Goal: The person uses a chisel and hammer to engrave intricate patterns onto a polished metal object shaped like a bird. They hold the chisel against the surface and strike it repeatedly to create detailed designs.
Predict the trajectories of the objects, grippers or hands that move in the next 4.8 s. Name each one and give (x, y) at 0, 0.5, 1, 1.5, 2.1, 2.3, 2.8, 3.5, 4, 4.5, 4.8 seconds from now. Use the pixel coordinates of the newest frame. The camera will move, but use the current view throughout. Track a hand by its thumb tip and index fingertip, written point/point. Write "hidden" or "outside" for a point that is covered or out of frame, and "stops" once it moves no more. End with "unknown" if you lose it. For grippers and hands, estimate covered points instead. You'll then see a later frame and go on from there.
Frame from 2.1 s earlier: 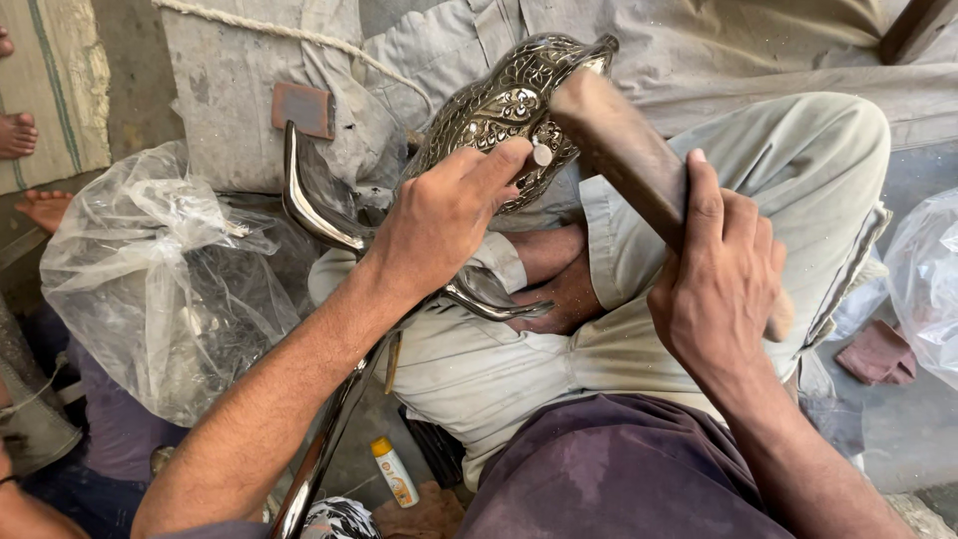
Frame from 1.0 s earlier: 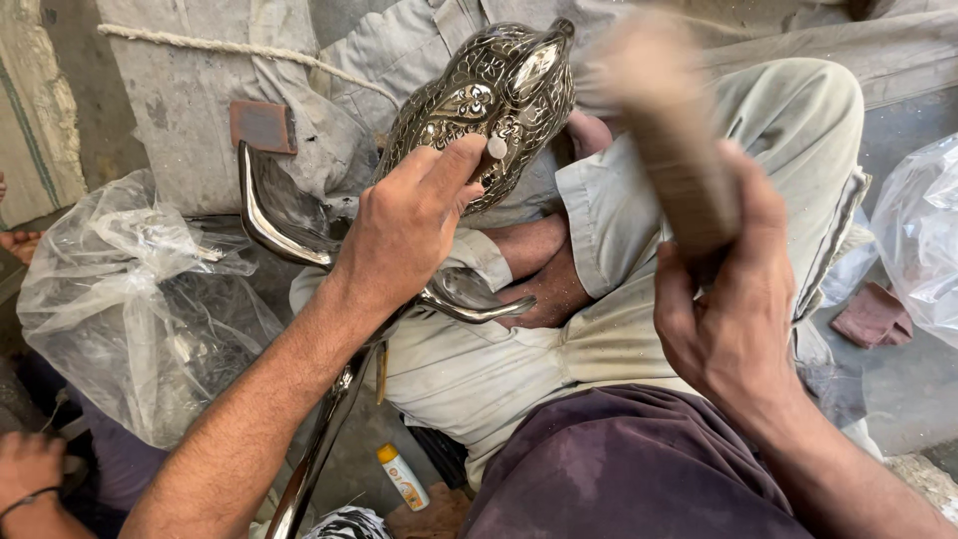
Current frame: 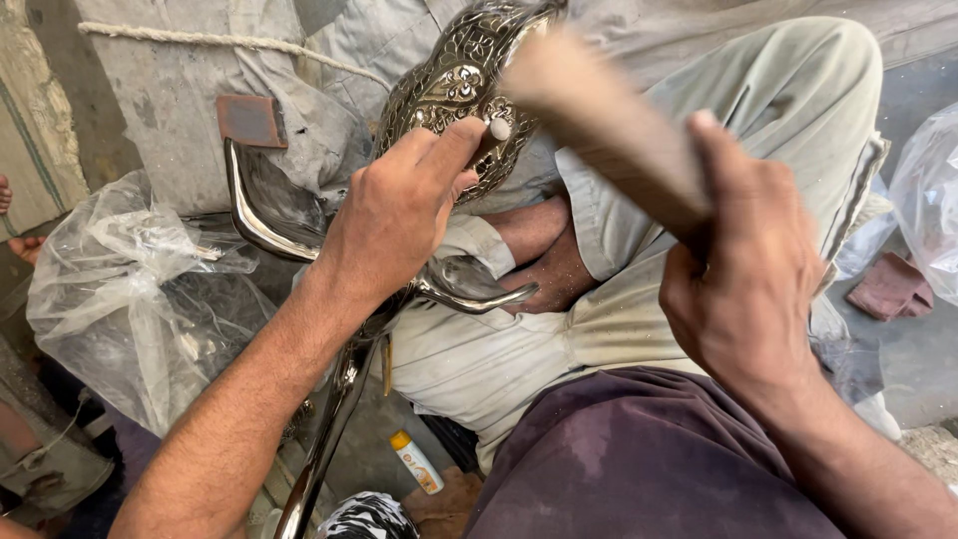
small metal chisel: (489, 141) (481, 146) (497, 152) (473, 134) (464, 154) (476, 139) (482, 142) (495, 129) (470, 139) (180, 422) (240, 408)
flat wooden mallet stick: (651, 168) (652, 210) (683, 175) (655, 151) (670, 159) (676, 140) (696, 141) (706, 158) (656, 246) (518, 267) (557, 275)
engraved polished metal animal figure: (419, 195) (419, 195) (419, 195) (419, 195) (419, 195) (419, 195) (419, 195) (419, 195) (419, 195) (409, 224) (391, 260)
left hand: (470, 174)/(478, 124) (477, 181)/(485, 126) (466, 172)/(487, 129) (472, 174)/(468, 119) (473, 179)/(467, 128) (474, 178)/(470, 122) (471, 179)/(474, 124) (476, 177)/(481, 117) (464, 173)/(462, 113) (233, 416)/(201, 384) (276, 415)/(259, 392)
right hand: (692, 229)/(722, 133) (696, 244)/(710, 157) (695, 238)/(721, 139) (693, 191)/(686, 95) (692, 186)/(718, 83) (703, 183)/(693, 93) (692, 194)/(705, 96) (694, 220)/(693, 135) (669, 294)/(670, 214) (506, 329)/(523, 260) (518, 340)/(535, 255)

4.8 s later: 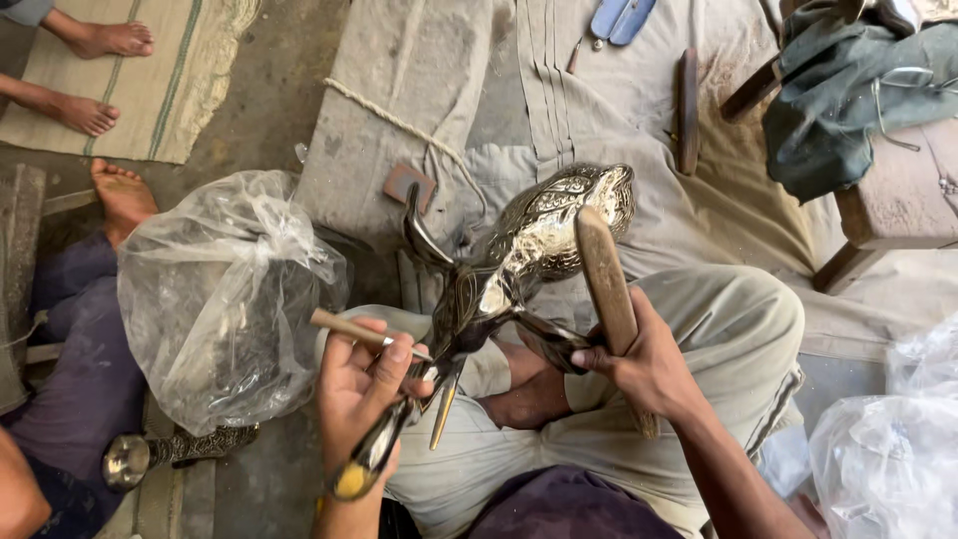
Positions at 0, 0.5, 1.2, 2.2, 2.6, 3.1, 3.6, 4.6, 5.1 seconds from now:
small metal chisel: (367, 335) (373, 385) (390, 303) (649, 210) (643, 203) (501, 144) (481, 136) (490, 139) (592, 148)
flat wooden mallet stick: (615, 314) (621, 321) (653, 308) (750, 279) (753, 281) (668, 297) (707, 258) (700, 305) (762, 229)
engraved polished metal animal figure: (506, 266) (534, 265) (544, 260) stops
left hand: (397, 348)/(380, 329) (405, 379)/(385, 367) (424, 314)/(405, 294) (646, 237)/(647, 202) (639, 227)/(645, 197) (521, 161)/(508, 139) (504, 151)/(487, 132) (513, 159)/(497, 142) (595, 175)/(598, 142)
right hand: (575, 353)/(599, 298) (612, 343)/(645, 291) (646, 323)/(682, 294) (735, 327)/(783, 257) (761, 321)/(795, 252) (674, 340)/(639, 293) (716, 282)/(679, 238) (715, 324)/(690, 269) (759, 273)/(785, 199)

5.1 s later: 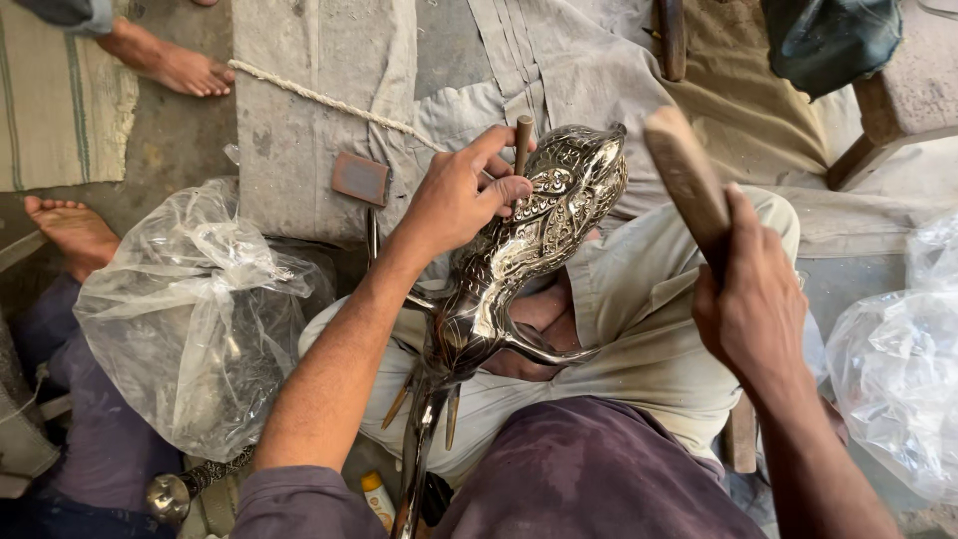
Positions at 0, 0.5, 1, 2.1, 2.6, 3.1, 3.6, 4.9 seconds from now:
small metal chisel: (521, 153) (531, 158) (559, 197) (567, 201) (561, 207) (560, 205) (564, 211) (568, 194)
flat wooden mallet stick: (711, 225) (713, 145) (715, 257) (719, 227) (723, 218) (719, 222) (728, 254) (721, 282)
left hand: (527, 184)/(528, 145) (539, 187)/(528, 161) (567, 221)/(560, 180) (569, 228)/(564, 192) (567, 230)/(561, 195) (568, 231)/(563, 197) (568, 232)/(567, 196) (568, 222)/(565, 189)
right hand: (711, 272)/(733, 192) (714, 153)/(693, 79) (710, 285)/(722, 217) (719, 252)/(721, 180) (709, 261)/(722, 185) (711, 272)/(720, 196) (719, 280)/(733, 205) (719, 304)/(716, 236)

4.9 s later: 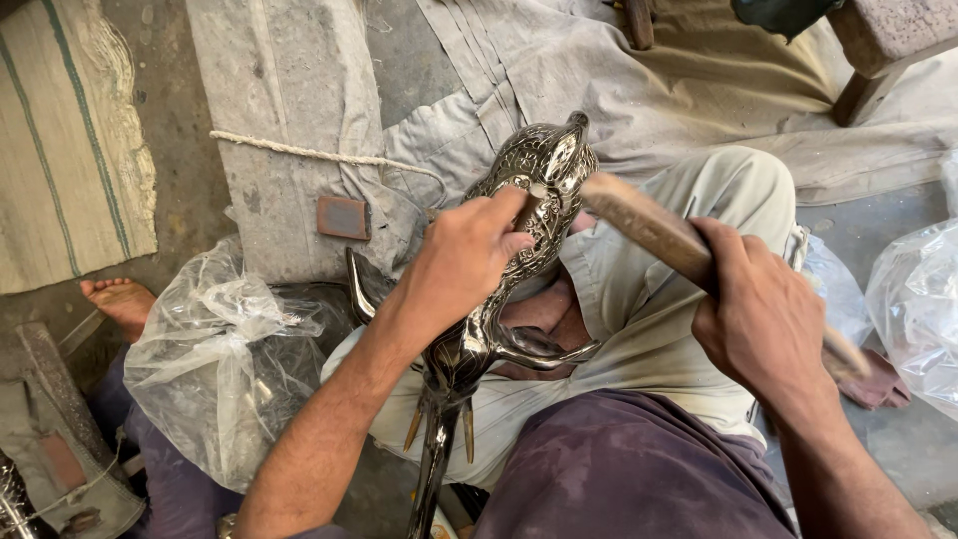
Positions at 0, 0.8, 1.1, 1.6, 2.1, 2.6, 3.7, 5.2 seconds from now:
small metal chisel: (527, 211) (502, 234) (505, 229) (511, 228) (515, 223) (512, 223) (512, 216) (496, 225)
flat wooden mallet stick: (714, 269) (660, 204) (671, 191) (667, 201) (671, 209) (667, 210) (688, 253) (656, 188)
left hand: (532, 240)/(522, 207) (519, 253)/(499, 223) (519, 250)/(498, 223) (521, 251)/(504, 222) (523, 250)/(503, 219) (520, 251)/(505, 215) (519, 246)/(499, 219) (506, 248)/(487, 223)
right hand: (716, 292)/(700, 221) (677, 228)/(658, 164) (676, 228)/(669, 146) (683, 232)/(655, 171) (674, 235)/(667, 169) (685, 247)/(668, 192) (689, 266)/(670, 205) (670, 209)/(647, 164)

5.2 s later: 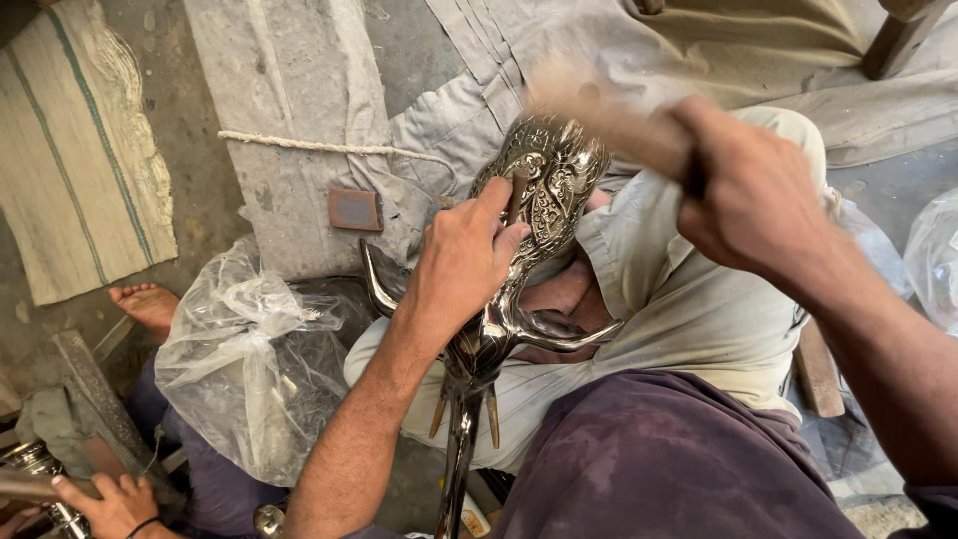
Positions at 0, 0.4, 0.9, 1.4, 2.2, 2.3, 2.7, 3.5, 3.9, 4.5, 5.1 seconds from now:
small metal chisel: (515, 201) (519, 198) (522, 197) (526, 198) (508, 200) (505, 205) (454, 204) (528, 202) (531, 199) (532, 203) (537, 210)
flat wooden mallet stick: (681, 156) (686, 135) (711, 194) (696, 182) (723, 187) (688, 135) (658, 227) (714, 179) (701, 163) (699, 186) (688, 207)
left hand: (526, 224)/(506, 200) (529, 226)/(507, 202) (531, 227)/(508, 201) (530, 227)/(514, 193) (521, 230)/(497, 203) (515, 230)/(491, 205) (480, 231)/(458, 216) (530, 240)/(514, 205) (531, 239)/(516, 202) (531, 242)/(519, 206) (535, 249)/(524, 214)
right hand: (697, 177)/(671, 130) (697, 204)/(681, 144) (704, 207)/(689, 146) (710, 210)/(691, 157) (713, 200)/(701, 134) (683, 195)/(688, 132) (657, 254)/(661, 193) (737, 226)/(726, 145) (710, 228)/(716, 154) (711, 230)/(703, 176) (707, 247)/(692, 185)

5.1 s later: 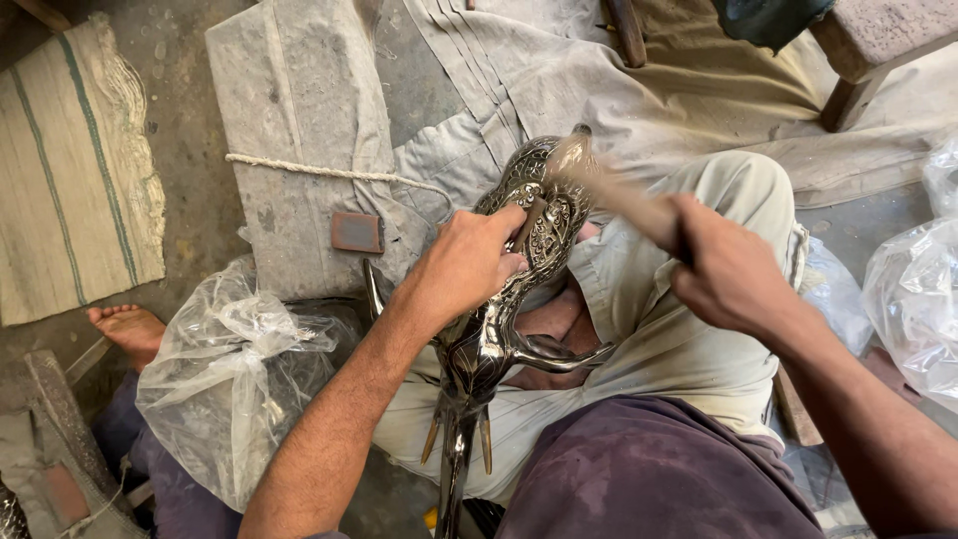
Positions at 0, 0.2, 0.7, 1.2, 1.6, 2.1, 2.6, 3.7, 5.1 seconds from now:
small metal chisel: (528, 225) (530, 224) (527, 221) (525, 222) (445, 278) (410, 455) (487, 412) (441, 176) (447, 180)
flat wooden mallet stick: (666, 225) (668, 208) (695, 242) (690, 196) (649, 323) (601, 285) (592, 210) (549, 82) (596, 116)
engraved polished metal animal figure: (501, 284) (501, 284) (501, 284) (501, 284) (501, 284) (463, 283) (475, 272) (467, 242) (467, 242)
left hand: (527, 261)/(517, 228) (527, 261)/(516, 228) (526, 259)/(517, 227) (526, 256)/(516, 223) (462, 322)/(453, 312) (399, 481)/(440, 473) (480, 429)/(488, 417) (454, 201)/(438, 197) (461, 202)/(444, 201)
right hand: (685, 262)/(669, 205) (682, 266)/(671, 209) (696, 271)/(687, 214) (692, 258)/(697, 198) (616, 354)/(628, 297) (562, 338)/(588, 274) (564, 268)/(575, 206) (560, 108)/(530, 54) (608, 126)/(587, 104)

